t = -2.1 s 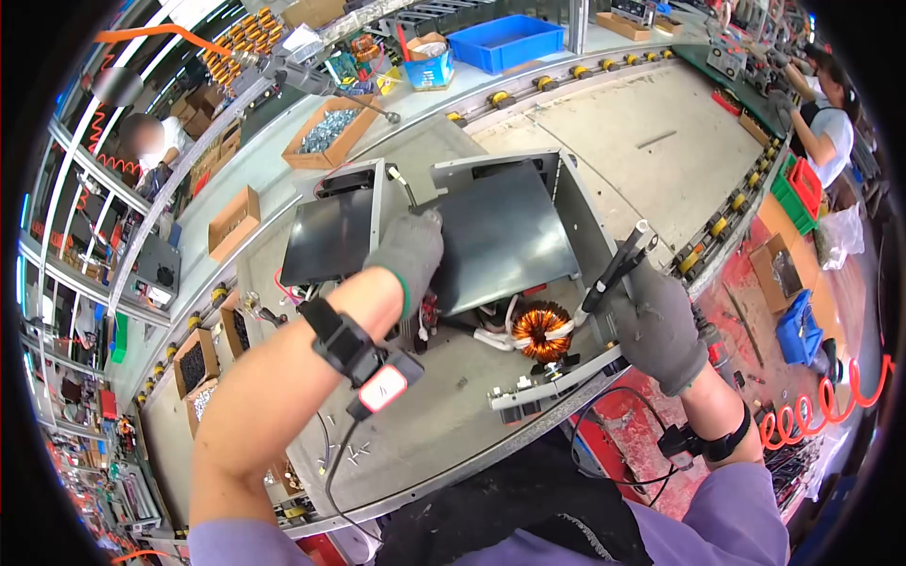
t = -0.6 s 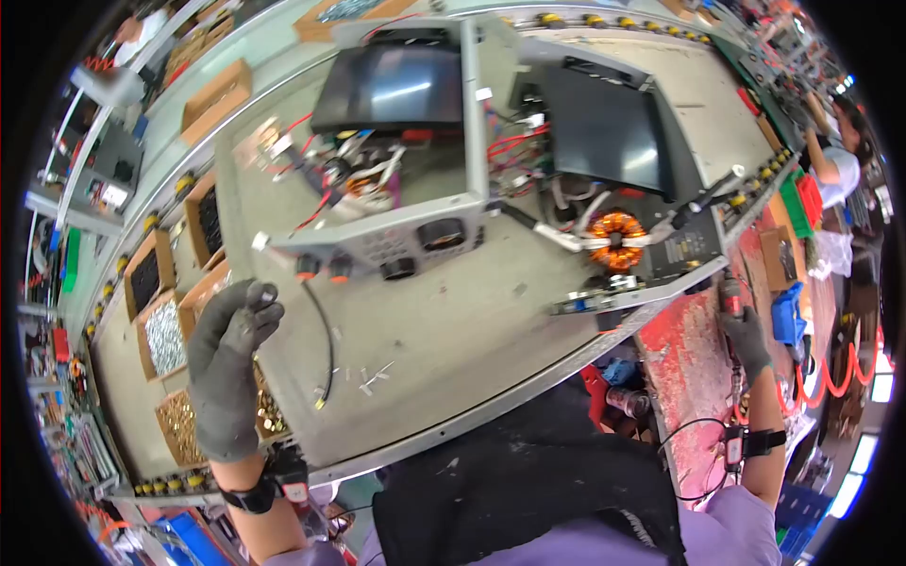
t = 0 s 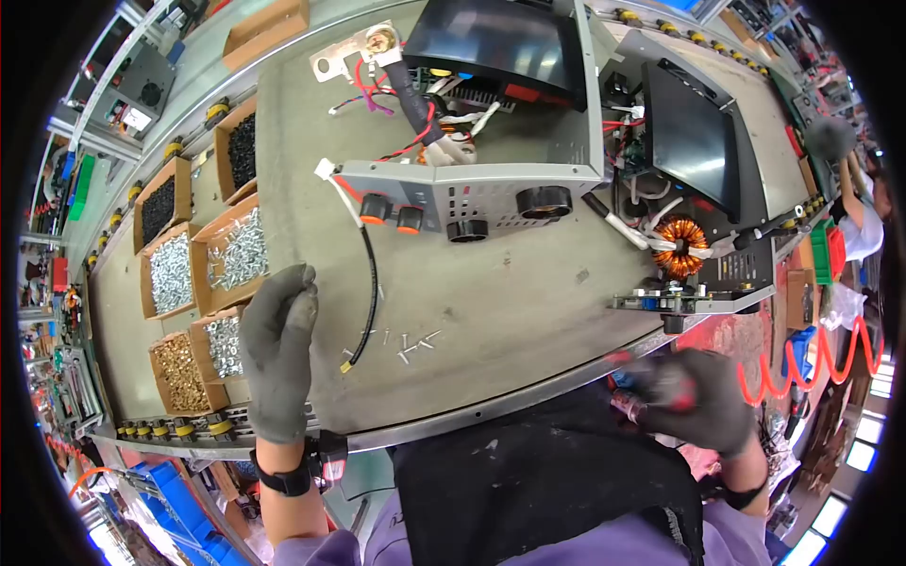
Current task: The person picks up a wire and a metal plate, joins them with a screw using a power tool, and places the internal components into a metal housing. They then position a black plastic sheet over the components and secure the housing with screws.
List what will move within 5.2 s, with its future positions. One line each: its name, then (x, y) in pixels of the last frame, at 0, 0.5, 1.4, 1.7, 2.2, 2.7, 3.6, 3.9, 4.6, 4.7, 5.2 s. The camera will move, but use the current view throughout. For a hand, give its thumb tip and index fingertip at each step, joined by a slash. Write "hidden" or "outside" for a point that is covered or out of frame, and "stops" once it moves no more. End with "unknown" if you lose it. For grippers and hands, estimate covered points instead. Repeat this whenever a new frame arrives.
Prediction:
gray metal housing: (694, 191) (694, 191) (694, 191) (692, 194) (693, 166) (709, 163) stops
red pneumatic screwdriver: (658, 385) (561, 355) (617, 328) (617, 328) (617, 328) (617, 328) (617, 328) (611, 345) (550, 348) (560, 342) (574, 352)
black plastic sheet: (694, 141) (694, 141) (694, 141) (687, 127) (707, 121) stops
copper coil and circuit board assembly with cables: (679, 248) (679, 248) (679, 248) (679, 248) (679, 210) (694, 204) stops
left hand: (307, 300)/(309, 276) (512, 332)/(509, 303) (619, 276)/(612, 259) (645, 239)/(641, 246) (656, 194)/(654, 183) (668, 161)/(678, 172) (659, 174)/(649, 172) (618, 265)/(623, 246) (429, 340)/(433, 322) (429, 333)/(431, 317) (439, 283)/(459, 273)
right hand: (651, 421)/(662, 374) (578, 386)/(578, 336) (743, 270)/(748, 222) (692, 175)/(691, 122) (708, 280)/(717, 239) (725, 233)/(724, 178) (727, 208)/(714, 173) (654, 348)/(652, 300) (562, 375)/(573, 330) (570, 375)/(580, 327) (569, 396)/(576, 334)

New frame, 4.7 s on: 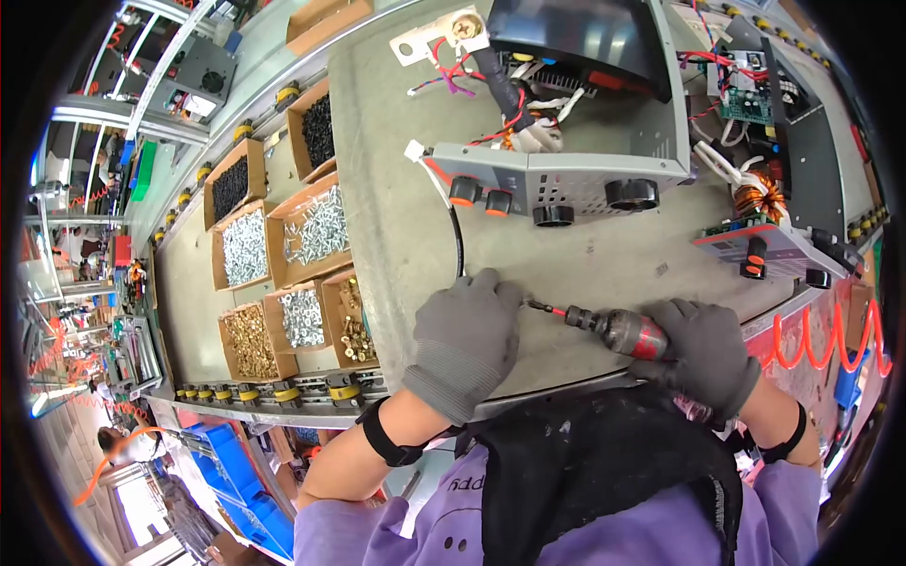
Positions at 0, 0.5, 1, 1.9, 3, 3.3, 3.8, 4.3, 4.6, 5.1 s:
gray metal housing: (781, 163) (781, 163) (781, 163) (781, 163) (764, 201) (803, 197) (795, 194) (801, 186) (801, 185) (802, 178)
red pneumatic screwdriver: (634, 335) (647, 348) (645, 346) (776, 346) (836, 314) (840, 301) (847, 286) (847, 286) (842, 290) (840, 280)
black plastic sheet: (786, 120) (786, 120) (786, 120) (786, 120) (769, 154) (812, 170) (776, 157) (772, 148) (773, 148) (758, 136)
small silver screw: hidden (537, 256) (543, 273) (698, 218) (816, 214) (818, 205) (816, 205) hidden hidden hidden
left hand: (508, 316)/(511, 300) (523, 269)/(542, 260) (526, 257)/(539, 256) (738, 285)/(707, 229) (772, 91)/(728, 68) (787, 150)/(812, 101) (744, 176)/(791, 159) (738, 168)/(789, 166) (732, 158)/(785, 164) (780, 103)/(755, 97)
right hand: (640, 370)/(655, 322) (637, 391)/(651, 330) (636, 390)/(652, 330) (752, 395)/(771, 322) (820, 350)/(836, 304) (826, 333)/(840, 290) (830, 318)/(852, 273) (830, 316)/(853, 273) (825, 322)/(848, 276) (823, 315)/(842, 268)

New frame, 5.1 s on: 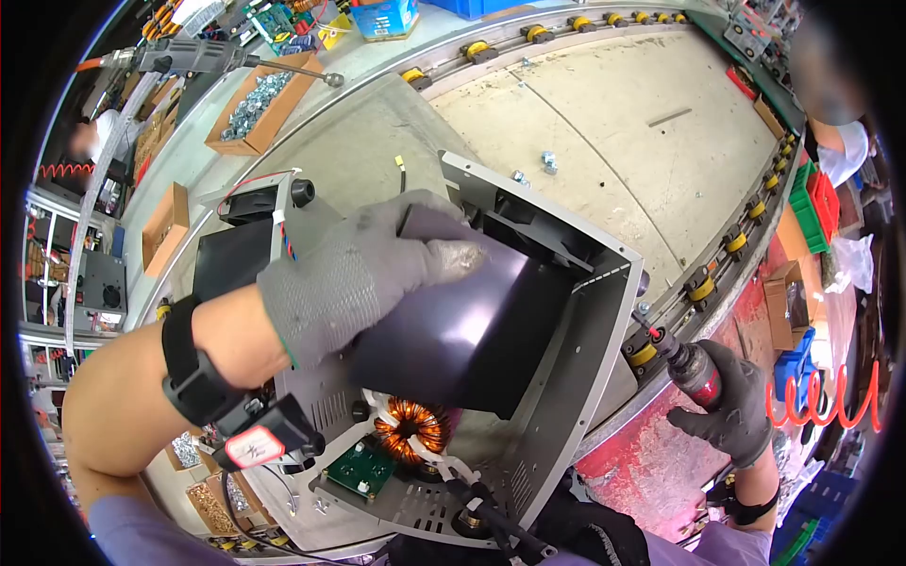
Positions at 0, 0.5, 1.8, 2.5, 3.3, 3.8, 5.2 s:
gray metal housing: (510, 368) (515, 367) (501, 356) (519, 337) (486, 358) (463, 382) (428, 391)
red pneumatic screwdriver: (694, 372) (694, 381) (699, 338) (712, 318) (695, 331) (673, 339) (648, 333)
black plastic sheet: (453, 318) (467, 330) (463, 316) (485, 308) (453, 333) (431, 362) (413, 362)
copper coil and circuit board assembly with cables: (412, 427) (418, 431) (432, 430) (453, 424) (422, 442) (384, 466) (384, 466)
left hand: (469, 257)/(460, 242) (456, 235)/(456, 247) (438, 180)/(453, 218) (450, 170)/(460, 210) (407, 200)/(424, 234) (414, 445)/(496, 346) (394, 450)/(464, 379)
right hand: (674, 415)/(700, 350) (674, 422)/(702, 358) (685, 378)/(708, 306) (706, 343)/(723, 279) (684, 350)/(707, 289) (661, 362)/(679, 301) (648, 363)/(658, 293)

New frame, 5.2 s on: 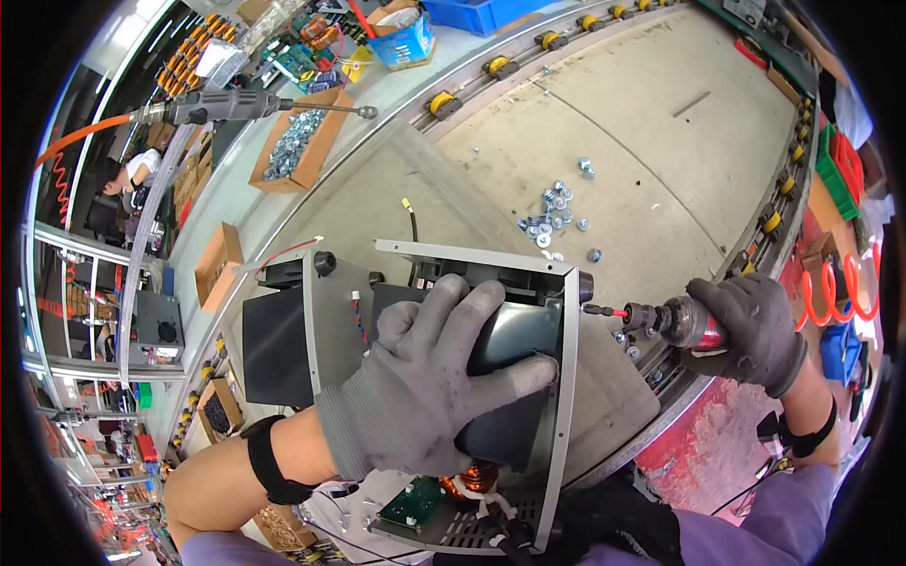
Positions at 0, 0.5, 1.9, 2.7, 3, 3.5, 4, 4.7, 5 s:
gray metal housing: (495, 396) (487, 397) (459, 406) (459, 406) (459, 406) (459, 406) (459, 406) (455, 402) (455, 393)
red pneumatic screwdriver: (692, 324) (685, 317) (741, 325) (551, 565) outside outside outside (654, 478) (649, 477)
black plastic sheet: (481, 371) (476, 373) (432, 363) stops
small silver screw: hidden hidden hidden (401, 563) outside outside outside (545, 452) (537, 456)
left hand: (466, 453)/(528, 382) (463, 447)/(523, 372) (276, 506)/(265, 481) (387, 565)/(394, 552) outside outside outside (498, 424)/(544, 393) (493, 423)/(549, 400)
right hand: (694, 352)/(697, 285) (688, 348)/(687, 279) (728, 369)/(742, 288) outside/(542, 548) outside/(544, 564) outside/(568, 562) outside (655, 526)/(656, 460) (651, 523)/(651, 461)

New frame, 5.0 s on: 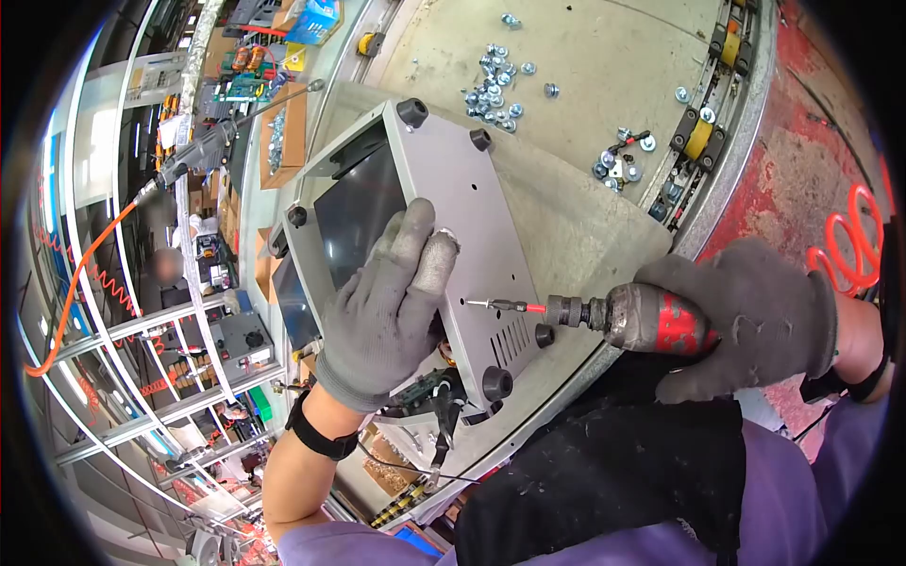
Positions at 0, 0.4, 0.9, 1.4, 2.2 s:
gray metal housing: (428, 269) (431, 266) (436, 260) (437, 262) (462, 257)
red pneumatic screwdriver: (658, 320) (653, 298) (635, 269) (623, 266) (672, 253)
left hand: (421, 276)/(445, 230) (424, 280)/(449, 245) (426, 278)/(441, 246) (416, 300)/(431, 260) (390, 434)/(384, 428)
right hand: (674, 394)/(658, 295) (684, 372)/(657, 266) (670, 278)/(632, 217) (674, 277)/(616, 208) (704, 298)/(647, 194)

